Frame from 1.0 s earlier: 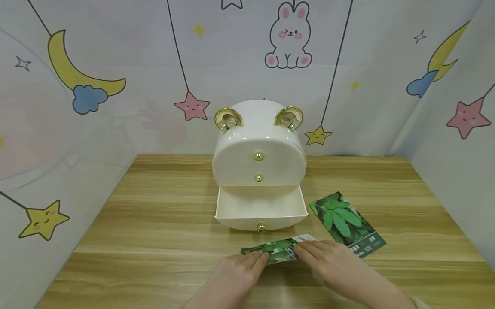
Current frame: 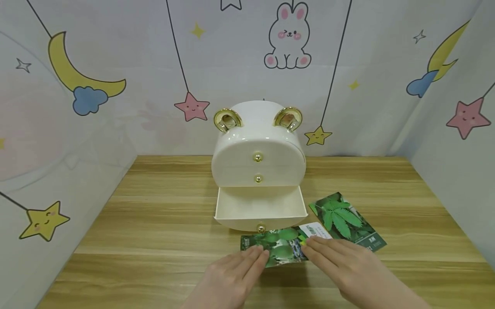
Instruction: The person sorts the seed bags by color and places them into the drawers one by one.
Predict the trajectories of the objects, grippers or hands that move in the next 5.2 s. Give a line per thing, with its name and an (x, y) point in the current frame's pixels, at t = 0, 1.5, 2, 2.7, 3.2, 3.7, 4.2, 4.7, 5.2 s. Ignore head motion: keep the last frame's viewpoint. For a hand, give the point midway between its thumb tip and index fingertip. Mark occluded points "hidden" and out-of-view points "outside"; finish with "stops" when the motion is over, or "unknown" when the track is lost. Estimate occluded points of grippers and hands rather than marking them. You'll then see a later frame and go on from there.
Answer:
green seed bag with round fruit picture and white label: (284, 245) (270, 218) (268, 216) (264, 207) (261, 201) (260, 197) (261, 201) stops
left hand: (266, 284) (245, 231) (244, 225) (240, 216) (236, 207) (236, 203) (239, 205) (244, 209) (253, 217)
right hand: (303, 280) (293, 225) (290, 223) (281, 215) (280, 209) (275, 205) (273, 205) (275, 208) (283, 214)

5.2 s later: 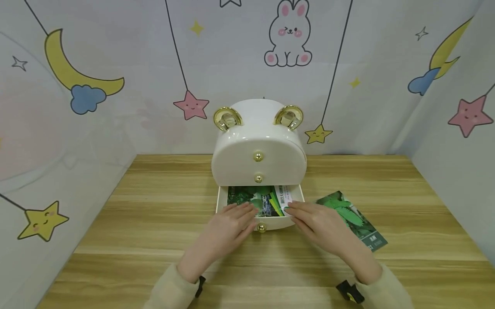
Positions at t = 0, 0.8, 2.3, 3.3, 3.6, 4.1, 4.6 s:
left hand: (254, 217) (272, 223) (307, 235) (328, 233) (333, 231) (336, 228) (335, 228)
right hand: (283, 214) (293, 224) (314, 249) (334, 244) (338, 244) stops

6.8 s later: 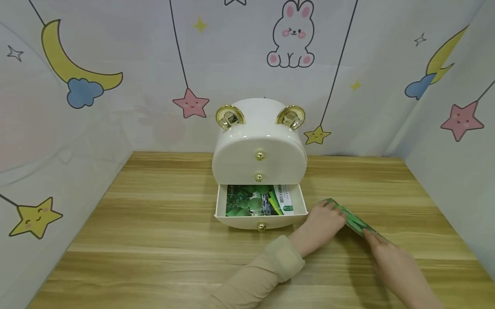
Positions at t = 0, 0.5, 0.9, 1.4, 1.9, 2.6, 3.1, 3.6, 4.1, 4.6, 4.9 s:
green seed bag with fern-like leaf picture: (353, 222) (353, 221) (356, 217) (360, 214) (359, 212) (344, 213) (333, 215) (318, 218) (301, 217) (289, 215) (284, 213)
left hand: (335, 218) (334, 217) (337, 215) (340, 211) (343, 211) (329, 213) (316, 218) (302, 223) (286, 223) (274, 222) (268, 221)
right hand: (362, 240) (366, 240) (371, 236) (377, 233) (383, 230) (366, 230) (358, 232) (341, 233) (327, 230) (316, 228) (310, 224)

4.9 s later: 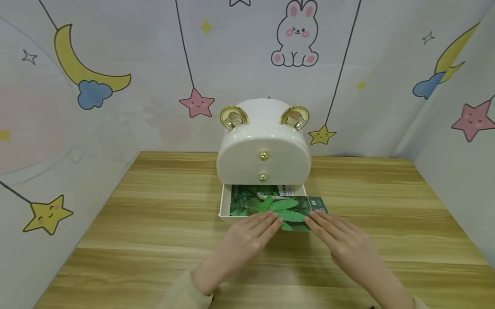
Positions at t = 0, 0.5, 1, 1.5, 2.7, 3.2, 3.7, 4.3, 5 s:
green seed bag with fern-like leaf picture: (287, 213) (277, 210) (269, 204) (267, 200) (265, 196) (263, 200) stops
left hand: (271, 221) (261, 217) (252, 212) (250, 208) (250, 204) (250, 205) (248, 200) (237, 187) (220, 173)
right hand: (313, 225) (300, 219) (292, 214) (288, 208) (278, 203) (279, 203) (279, 204) (274, 210) (266, 220)

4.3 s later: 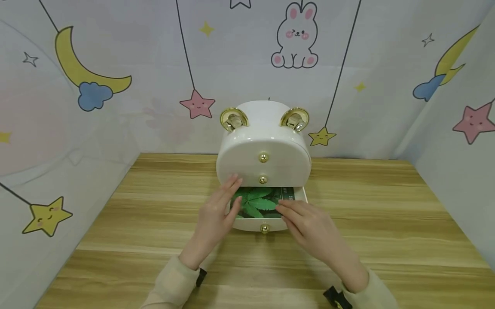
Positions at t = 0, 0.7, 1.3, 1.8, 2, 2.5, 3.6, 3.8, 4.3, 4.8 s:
left hand: (237, 189) (220, 175) (210, 164) (212, 160) (214, 159) stops
right hand: (274, 212) (266, 222) (261, 231) (260, 230) (260, 230) (259, 229) (258, 227) (258, 227) (256, 226) (257, 221)

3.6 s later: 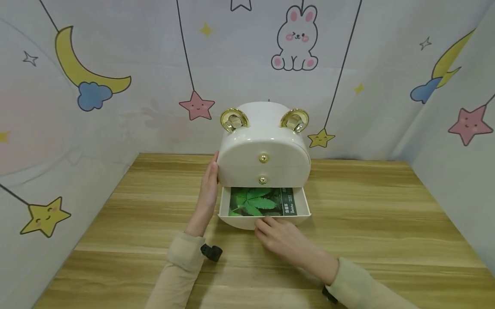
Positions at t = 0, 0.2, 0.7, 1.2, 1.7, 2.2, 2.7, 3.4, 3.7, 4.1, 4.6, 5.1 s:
white drawer with gold knob: (265, 209) (264, 209) (264, 208) (264, 206) (263, 205) (263, 203) (263, 203) (263, 201) (263, 200) (263, 198) stops
right hand: (258, 228) (257, 228) (256, 226) (256, 222) (255, 220) (256, 217) (256, 215) (257, 212) (258, 210) (257, 207) (258, 204) (258, 201)

